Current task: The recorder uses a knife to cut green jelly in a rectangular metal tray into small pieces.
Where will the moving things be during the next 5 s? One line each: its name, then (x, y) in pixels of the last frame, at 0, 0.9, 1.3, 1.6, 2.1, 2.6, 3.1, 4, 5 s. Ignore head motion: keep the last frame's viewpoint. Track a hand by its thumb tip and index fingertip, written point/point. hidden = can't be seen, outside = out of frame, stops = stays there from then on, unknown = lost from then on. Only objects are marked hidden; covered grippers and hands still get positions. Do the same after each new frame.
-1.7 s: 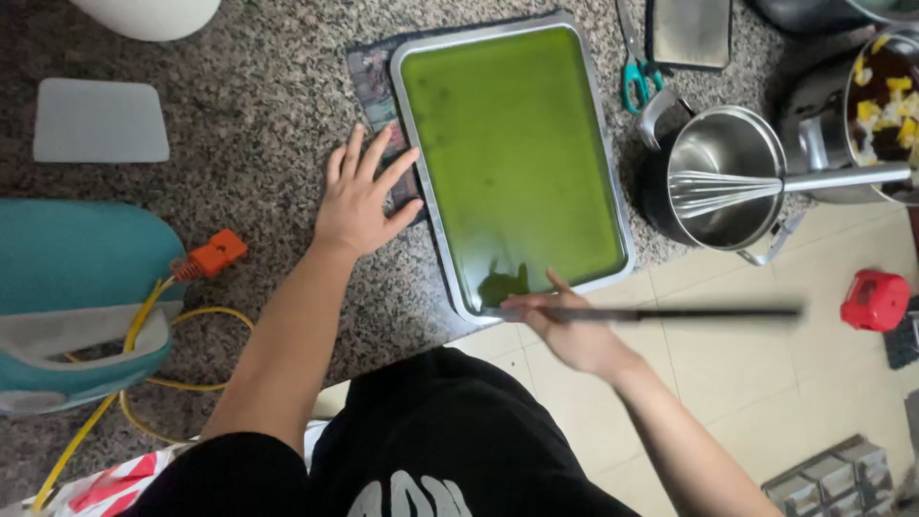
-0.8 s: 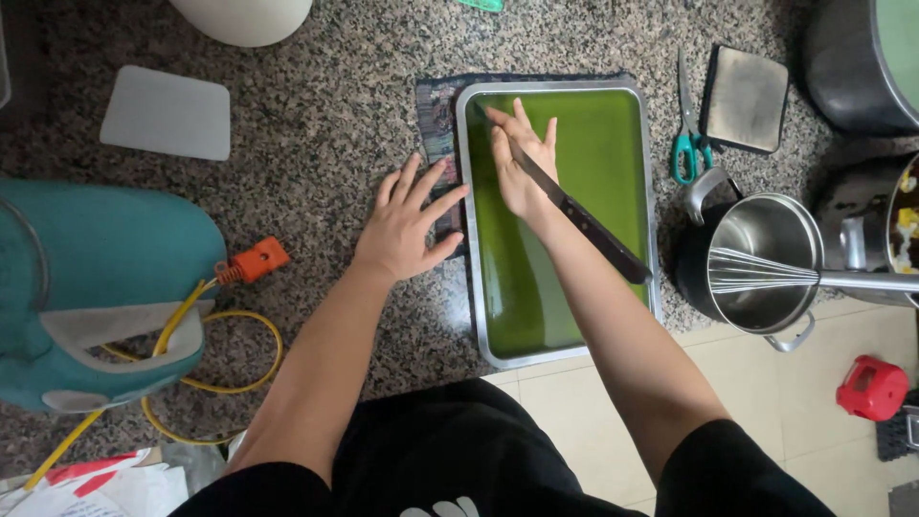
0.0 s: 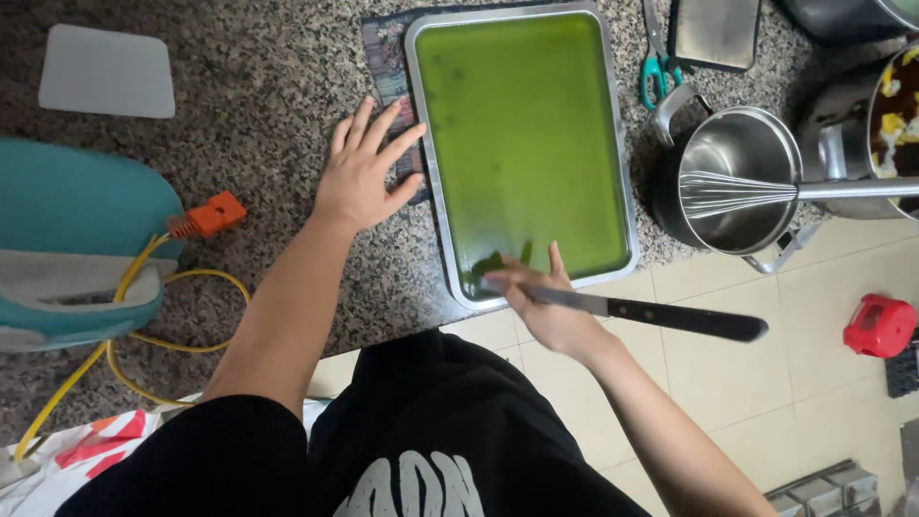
long knife with black handle: (592, 304) (510, 122) (520, 125) (552, 200) (594, 321) (618, 272) (528, 124) (566, 225) (599, 236)
right hand: (504, 286)/(486, 279) (455, 63)/(446, 46) (459, 79)/(447, 71) (483, 161)/(469, 155) (512, 286)/(495, 273) (519, 244)/(500, 244) (463, 63)/(452, 43) (494, 187)/(481, 181) (516, 166)/(502, 148)

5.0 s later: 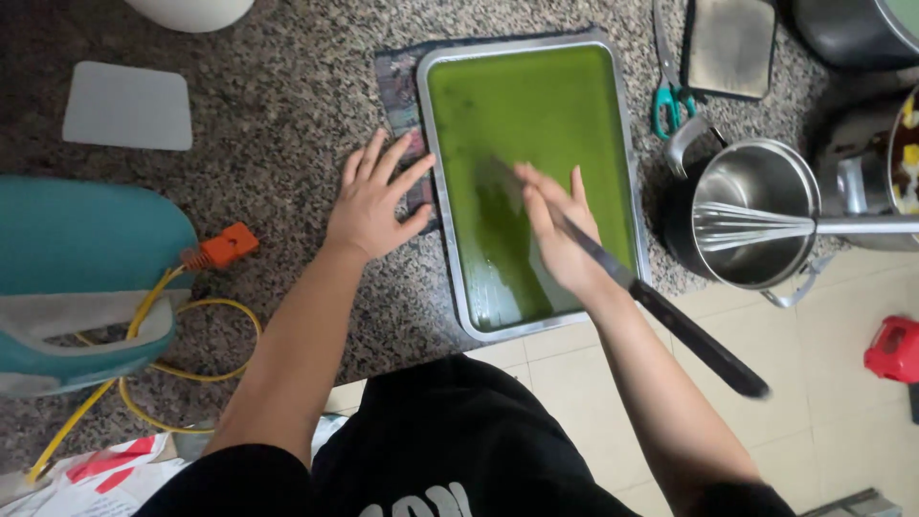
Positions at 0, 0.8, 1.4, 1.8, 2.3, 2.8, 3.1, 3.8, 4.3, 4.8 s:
long knife with black handle: (610, 267) (542, 151) (605, 310) (631, 387) (581, 202) (551, 146) (565, 190) (622, 372) (614, 247) (555, 134)
right hand: (526, 196)/(512, 176) (481, 98)/(472, 80) (526, 258)/(513, 245) (546, 344)/(528, 326) (522, 140)/(510, 119) (491, 96)/(479, 78) (503, 143)/(491, 135) (540, 328)/(525, 312) (541, 170)/(527, 148) (496, 86)/(484, 73)

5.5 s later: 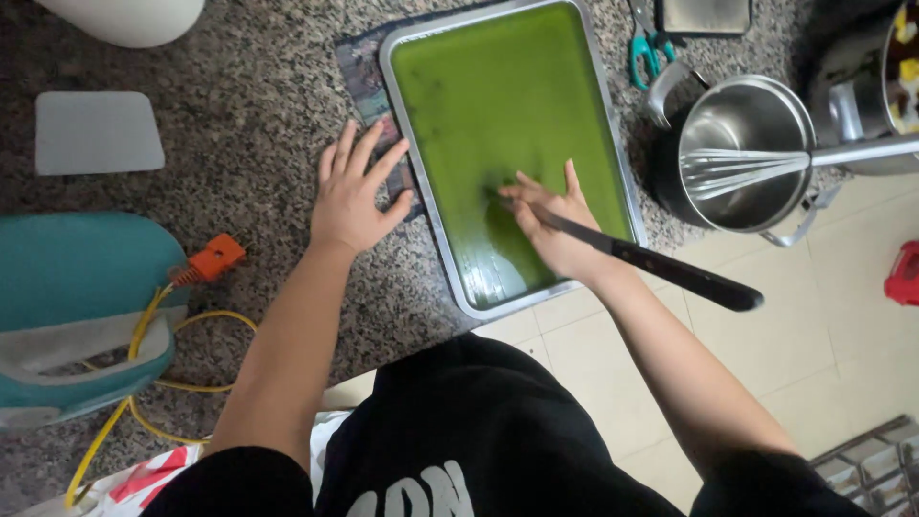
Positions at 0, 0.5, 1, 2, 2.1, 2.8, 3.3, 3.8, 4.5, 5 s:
long knife with black handle: (599, 241) (634, 342) (567, 254) (591, 288) (598, 297) (543, 108) (548, 141) (636, 319) (584, 136) (546, 110)
right hand: (519, 205)/(508, 201) (549, 308)/(533, 290) (495, 195)/(484, 175) (517, 236)/(502, 222) (519, 255)/(503, 242) (474, 52)/(463, 37) (480, 94)/(470, 82) (556, 276)/(539, 264) (505, 75)/(494, 54) (473, 59)/(463, 44)

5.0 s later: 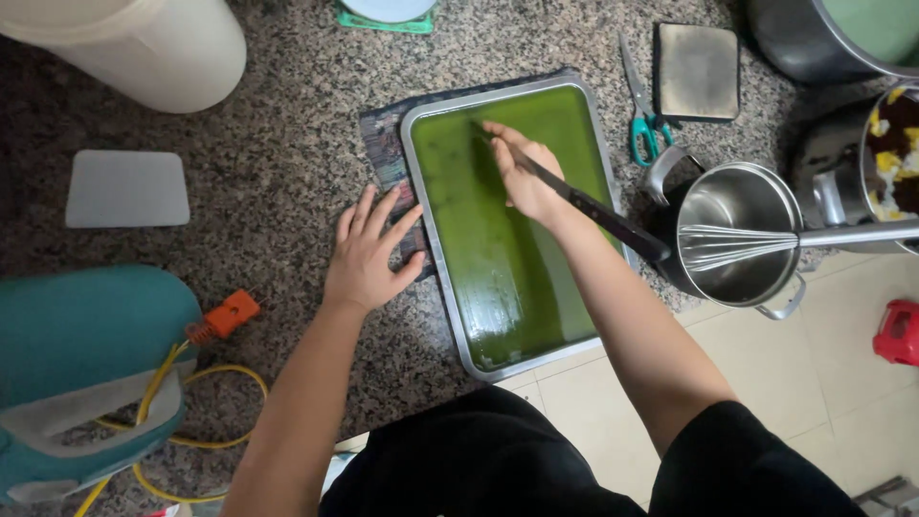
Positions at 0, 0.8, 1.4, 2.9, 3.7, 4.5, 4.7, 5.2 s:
long knife with black handle: (560, 187) (652, 389) (667, 279) (661, 375) (665, 381) (573, 161) (596, 196) (677, 379)
right hand: (494, 140)/(484, 125) (578, 340)/(563, 319) (568, 225)/(551, 212) (569, 320)/(551, 304) (574, 347)/(560, 332) (505, 129)/(495, 114) (525, 169)/(510, 156) (583, 339)/(565, 325)

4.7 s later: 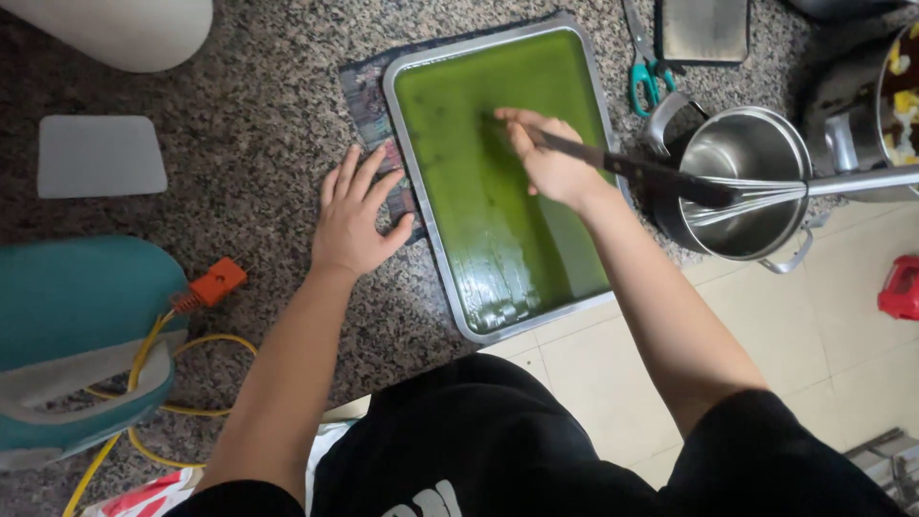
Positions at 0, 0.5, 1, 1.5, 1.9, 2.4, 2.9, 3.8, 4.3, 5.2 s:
long knife with black handle: (589, 154) (670, 342) (641, 232) (563, 121) (613, 217) (673, 347) (646, 209) (623, 223) (690, 344) (649, 334)
right hand: (513, 126)/(497, 114) (574, 304)/(556, 290) (546, 172)/(534, 147) (494, 83)/(483, 65) (535, 177)/(520, 162) (586, 317)/(569, 301) (555, 154)/(544, 131) (537, 189)/(524, 177) (589, 316)/(575, 301) (552, 282)/(537, 264)

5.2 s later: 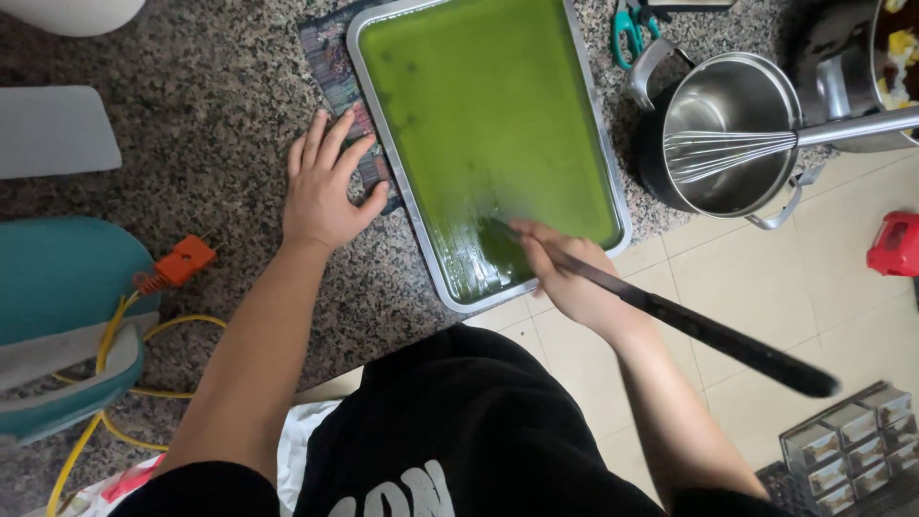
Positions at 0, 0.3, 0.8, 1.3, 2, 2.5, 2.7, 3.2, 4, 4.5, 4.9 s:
long knife with black handle: (626, 292) (594, 278) (566, 105) (556, 100) (650, 336) (665, 281) (605, 171) (548, 99) (651, 338) (624, 219) (559, 98)
right hand: (527, 243)/(511, 226) (510, 241)/(499, 224) (492, 45)/(483, 21) (485, 53)/(473, 36) (565, 271)/(549, 246) (561, 206)/(545, 186) (530, 103)/(516, 77) (487, 49)/(473, 30) (571, 284)/(558, 264) (554, 141)/(544, 111) (495, 43)/(485, 15)

